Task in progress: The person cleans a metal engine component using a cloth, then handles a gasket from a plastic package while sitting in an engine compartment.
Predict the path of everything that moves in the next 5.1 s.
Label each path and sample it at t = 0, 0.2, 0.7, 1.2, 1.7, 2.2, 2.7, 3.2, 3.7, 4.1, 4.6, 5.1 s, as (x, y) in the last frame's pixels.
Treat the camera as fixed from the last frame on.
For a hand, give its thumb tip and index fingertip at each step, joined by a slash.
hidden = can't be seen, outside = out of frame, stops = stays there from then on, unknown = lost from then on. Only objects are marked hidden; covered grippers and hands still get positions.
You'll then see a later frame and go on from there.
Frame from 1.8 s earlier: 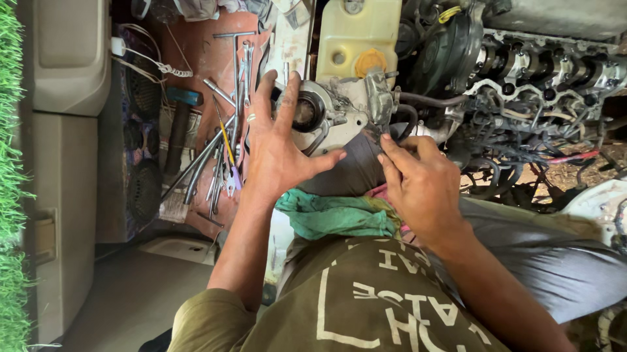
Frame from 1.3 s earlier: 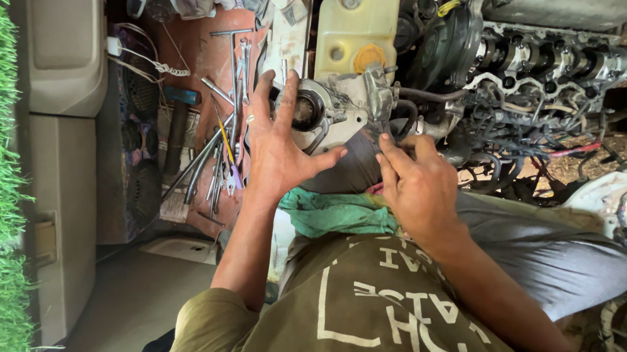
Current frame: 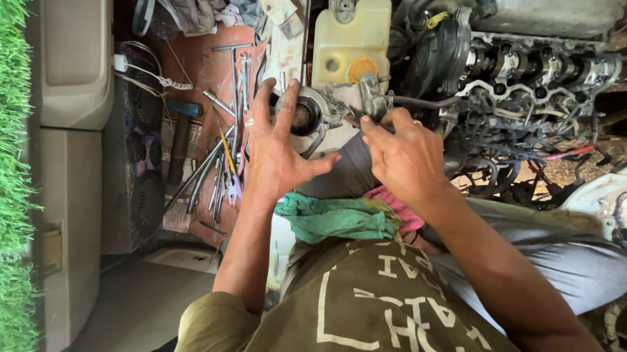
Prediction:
dark-handled scraper knife: (370, 128) (374, 126) (383, 146) (374, 131) (365, 127) (360, 121) (360, 129) (353, 122) (347, 110) (370, 130) (362, 122) (341, 110)
right hand: (369, 137)/(361, 121) (372, 138)/(367, 119) (372, 162)/(376, 126) (371, 147)/(366, 126) (361, 141)/(357, 121) (355, 132)/(351, 114) (356, 143)/(351, 124) (348, 136)/(342, 116) (340, 119)/(337, 103) (365, 143)/(364, 124) (358, 133)/(352, 116) (340, 120)/(332, 103)

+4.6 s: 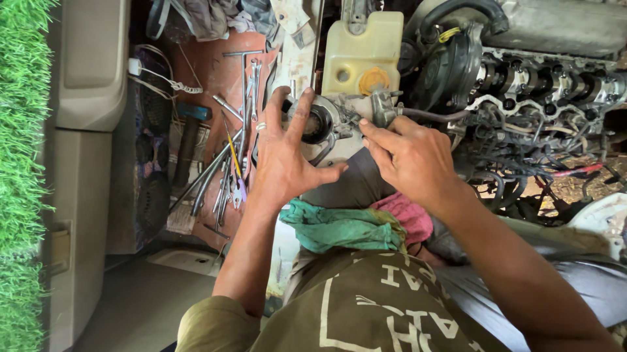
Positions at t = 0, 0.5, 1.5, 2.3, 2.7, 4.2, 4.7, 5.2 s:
dark-handled scraper knife: (372, 132) (352, 119) (376, 136) (372, 139) (374, 145) (377, 145) (390, 147) (370, 139)
right hand: (367, 143)/(362, 126) (350, 130)/(343, 112) (374, 151)/(370, 134) (368, 154)/(366, 134) (370, 160)/(369, 139) (375, 161)/(371, 140) (381, 163)/(379, 143) (368, 154)/(363, 135)

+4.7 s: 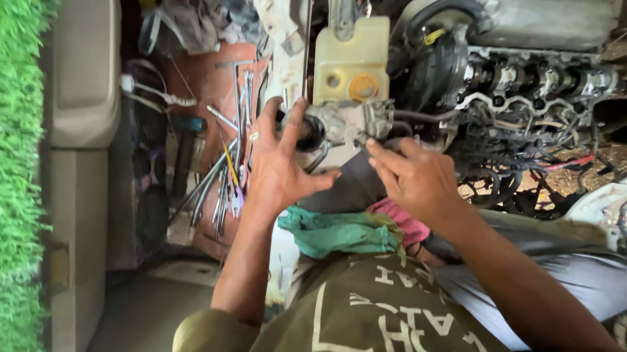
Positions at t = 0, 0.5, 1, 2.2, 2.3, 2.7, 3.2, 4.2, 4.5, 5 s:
grey metal engine pump housing: (335, 131) (332, 132) (328, 131) (326, 124) stops
dark-handled scraper knife: (379, 147) (360, 140) (359, 141) (339, 105) (337, 100) (326, 79) (325, 84) (362, 120) (359, 120) (356, 114)
left hand: (334, 176)/(300, 97) (334, 178)/(300, 98) (332, 174)/(296, 95) (332, 164)/(295, 86) (332, 164)/(295, 85) (333, 163)/(293, 79) (333, 163)/(279, 74) (336, 158)/(287, 83) stops
right hand: (372, 163)/(368, 143) (358, 155)/(352, 136) (356, 158)/(350, 138) (337, 116)/(334, 102) (334, 112)/(330, 98) (322, 92)/(318, 71) (330, 96)/(317, 75) (356, 130)/(355, 112) (354, 129)/(353, 114) (349, 121)/(347, 107)

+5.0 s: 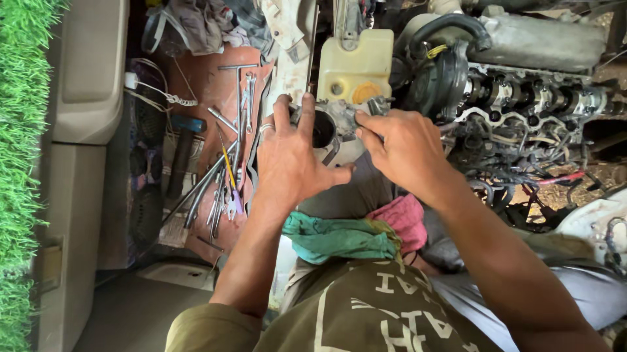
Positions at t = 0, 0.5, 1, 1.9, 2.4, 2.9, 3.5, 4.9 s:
dark-handled scraper knife: (367, 125) (369, 138) (366, 141) (361, 136) (392, 129) (382, 111) (384, 153) (385, 146)
right hand: (361, 132)/(360, 119) (363, 146)/(363, 131) (362, 149)/(359, 135) (360, 146)/(358, 131) (382, 133)/(386, 118) (376, 118)/(377, 102) (379, 161)/(380, 145) (381, 156)/(381, 139)

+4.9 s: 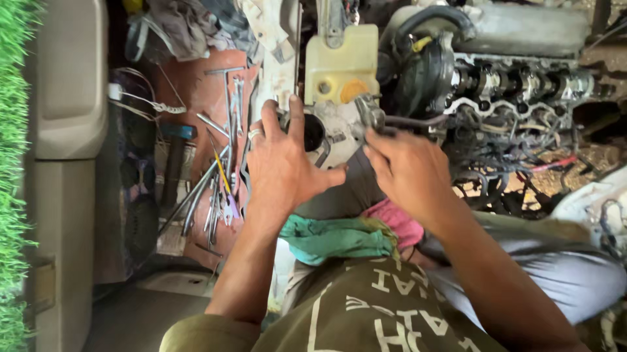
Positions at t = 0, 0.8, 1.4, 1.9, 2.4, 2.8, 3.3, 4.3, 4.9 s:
dark-handled scraper knife: (373, 142) (376, 147) (368, 144) (358, 137) (353, 135) (343, 127) (337, 128) (338, 123) (331, 121)
right hand: (369, 152)/(369, 134) (373, 157)/(370, 141) (365, 152)/(362, 135) (354, 142)/(350, 127) (348, 143)/(345, 128) (341, 139)/(337, 123) (334, 137)/(331, 125) (332, 130)/(326, 115) (325, 129)/(320, 111)

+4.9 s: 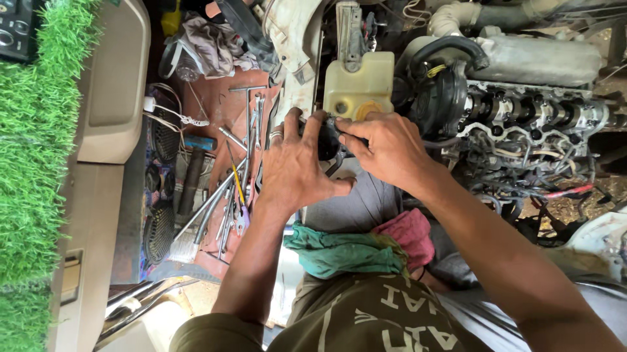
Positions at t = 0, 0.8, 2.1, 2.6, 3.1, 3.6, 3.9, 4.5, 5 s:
grey metal engine pump housing: (341, 143) (349, 146) (348, 147) (347, 147) (346, 149) (333, 153) (331, 148) stops
dark-handled scraper knife: (349, 133) (363, 81) (383, 152) (379, 149) (368, 145) (358, 120) (364, 122) (346, 130) (319, 173)
left hand: (348, 184)/(318, 110) (349, 190)/(307, 103) (349, 185)/(326, 111) (350, 183)/(324, 111) (349, 183)/(326, 110) (303, 150)/(287, 115) (298, 138)/(298, 105) (273, 128)/(300, 108) (268, 129)/(296, 112)
right hand: (343, 140)/(339, 123) (358, 92)/(355, 75) (379, 159)/(375, 142) (375, 154)/(371, 139) (363, 154)/(360, 136) (361, 134)/(360, 115) (360, 130)/(361, 112) (345, 140)/(340, 121) (323, 186)/(317, 164)

